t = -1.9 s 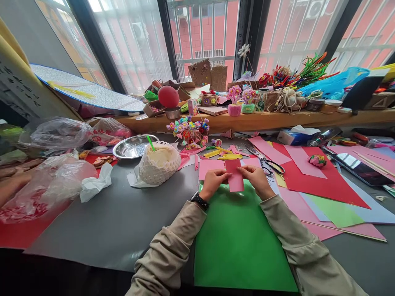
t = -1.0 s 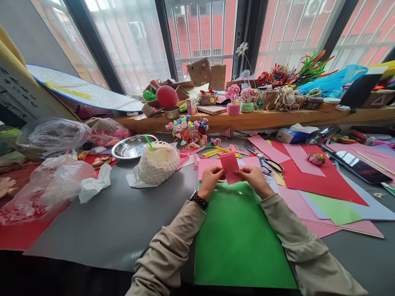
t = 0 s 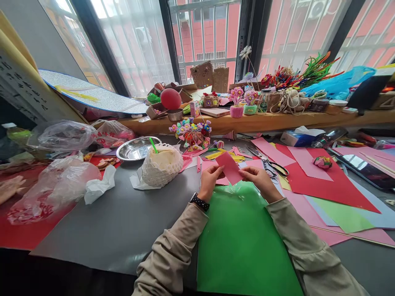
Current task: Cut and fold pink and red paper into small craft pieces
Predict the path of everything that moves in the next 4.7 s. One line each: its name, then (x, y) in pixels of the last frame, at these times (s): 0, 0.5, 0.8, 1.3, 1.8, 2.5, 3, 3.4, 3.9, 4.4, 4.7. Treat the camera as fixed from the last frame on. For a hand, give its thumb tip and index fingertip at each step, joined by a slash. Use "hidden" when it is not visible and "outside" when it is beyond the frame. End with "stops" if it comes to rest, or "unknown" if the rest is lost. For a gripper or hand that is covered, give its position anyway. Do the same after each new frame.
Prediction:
small folded pink paper: (230, 168) (239, 175) (241, 178) (236, 189) (236, 191) (228, 190) (230, 190) (233, 181) (234, 178) (232, 181) (231, 179)
left hand: (226, 167)/(225, 168) (225, 167)/(225, 168) (230, 175)/(230, 174) (233, 182)/(234, 185) (232, 181)/(232, 185) (228, 178)/(230, 180) (230, 178)/(231, 181) (224, 174)/(225, 176) (219, 172)/(220, 174) (227, 176)/(228, 175) (224, 171)/(227, 174)
right hand: (240, 171)/(239, 172) (243, 170)/(242, 171) (242, 171)/(241, 173) (235, 182)/(234, 184) (238, 181)/(236, 184) (239, 178)/(237, 181) (236, 178)/(235, 181) (240, 173)/(239, 174) (242, 171)/(241, 173) (239, 173)/(237, 174) (239, 172)/(237, 174)

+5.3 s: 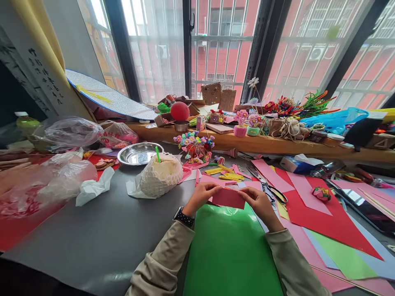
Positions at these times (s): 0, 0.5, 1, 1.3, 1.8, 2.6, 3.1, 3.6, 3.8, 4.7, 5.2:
small folded pink paper: (229, 198) (230, 198) (230, 198) (231, 201) (233, 205) (237, 204) (236, 206) (237, 205) (234, 199) stops
left hand: (222, 186)/(223, 191) (222, 187)/(222, 190) (223, 187)/(222, 190) (224, 189)/(225, 192) (228, 197)/(229, 198) (227, 193)/(228, 191) (230, 198)/(231, 198) (229, 194)/(230, 194) (225, 189)/(226, 189) (225, 191)/(224, 191) (224, 189)/(221, 196)
right hand: (240, 192)/(238, 193) (240, 193)/(238, 194) (240, 192)/(239, 193) (238, 195)/(237, 195) (235, 199)/(234, 200) (241, 196)/(238, 197) (237, 199)/(236, 200) (239, 196)/(238, 197) (242, 194)/(240, 195) (248, 191)/(245, 191) (246, 191)/(243, 192)

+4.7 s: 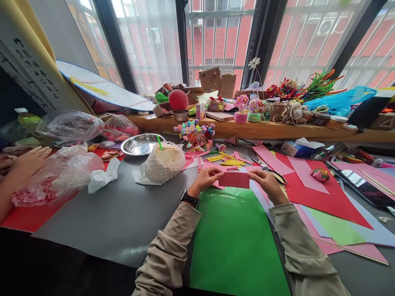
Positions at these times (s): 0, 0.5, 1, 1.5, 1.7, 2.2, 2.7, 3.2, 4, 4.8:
small folded pink paper: (234, 180) (232, 181) (232, 180) (235, 182) (233, 176) (232, 177) (231, 191) (245, 174) (233, 169) (232, 174)
left hand: (226, 175)/(225, 175) (224, 174)/(222, 181) (227, 175)/(224, 164) (238, 193)/(238, 174) (239, 187)/(235, 169) (241, 188)/(234, 169) (233, 179)/(234, 180) (224, 172)/(224, 175) (223, 168)/(226, 170) (238, 185)/(232, 165)
right hand: (247, 174)/(245, 175) (245, 174)/(243, 176) (245, 174)/(243, 175) (243, 175)/(240, 176) (244, 174)/(238, 173) (240, 177)/(239, 177) (239, 179)/(237, 179) (257, 168)/(256, 169) (245, 173)/(243, 173) (237, 178)/(239, 183)

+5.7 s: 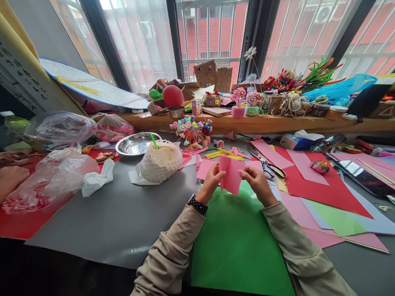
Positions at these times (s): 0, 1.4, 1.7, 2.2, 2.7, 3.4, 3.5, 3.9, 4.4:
small folded pink paper: (231, 174) (237, 175) (237, 175) (237, 178) (238, 182) (237, 187) stops
left hand: (227, 172)/(227, 164) (236, 175)/(238, 172) (235, 175)/(238, 174) (235, 176)/(238, 174) (234, 177)/(237, 174) (230, 173)/(231, 173) stops
right hand: (239, 172)/(242, 177) (242, 172)/(237, 170) (242, 173)/(237, 171) (241, 172)/(238, 171) (241, 172)/(237, 171) (239, 174)/(236, 176) stops

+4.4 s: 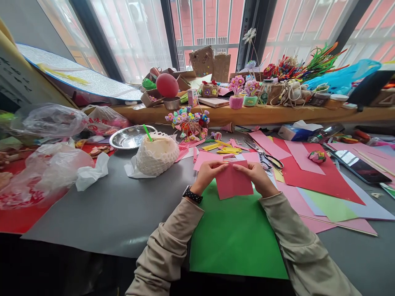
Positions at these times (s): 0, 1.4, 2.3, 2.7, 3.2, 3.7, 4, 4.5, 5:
small folded pink paper: (234, 180) (233, 182) (235, 184) (233, 172) (235, 176) (230, 170) (225, 166) (228, 164) (222, 161)
left hand: (228, 165)/(230, 165) (229, 166)/(228, 167) (230, 168)/(229, 169) (224, 160)/(225, 161) (227, 163)/(229, 163) (223, 161)/(223, 161) (216, 156)/(216, 158) (215, 156)/(218, 158) (207, 153)/(210, 154)
right hand: (235, 166)/(232, 166) (234, 166)/(231, 166) (234, 166)/(231, 166) (243, 158)/(232, 163) (234, 167)/(233, 168) (236, 167)/(234, 167) (241, 162)/(240, 162) (245, 160)/(243, 158) (241, 161)/(237, 162)

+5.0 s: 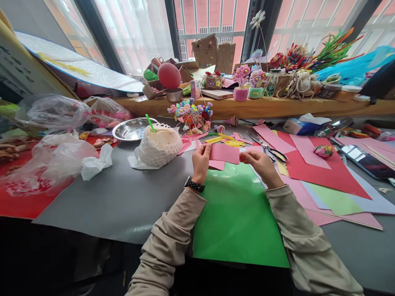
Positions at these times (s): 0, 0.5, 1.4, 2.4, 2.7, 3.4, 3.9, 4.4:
small folded pink paper: (225, 153) (226, 150) (232, 161) (235, 160) (236, 161) stops
left hand: (210, 145)/(213, 146) (212, 146)/(211, 143) (228, 151)/(230, 145) (232, 155)/(234, 152) (234, 157)/(235, 154) stops

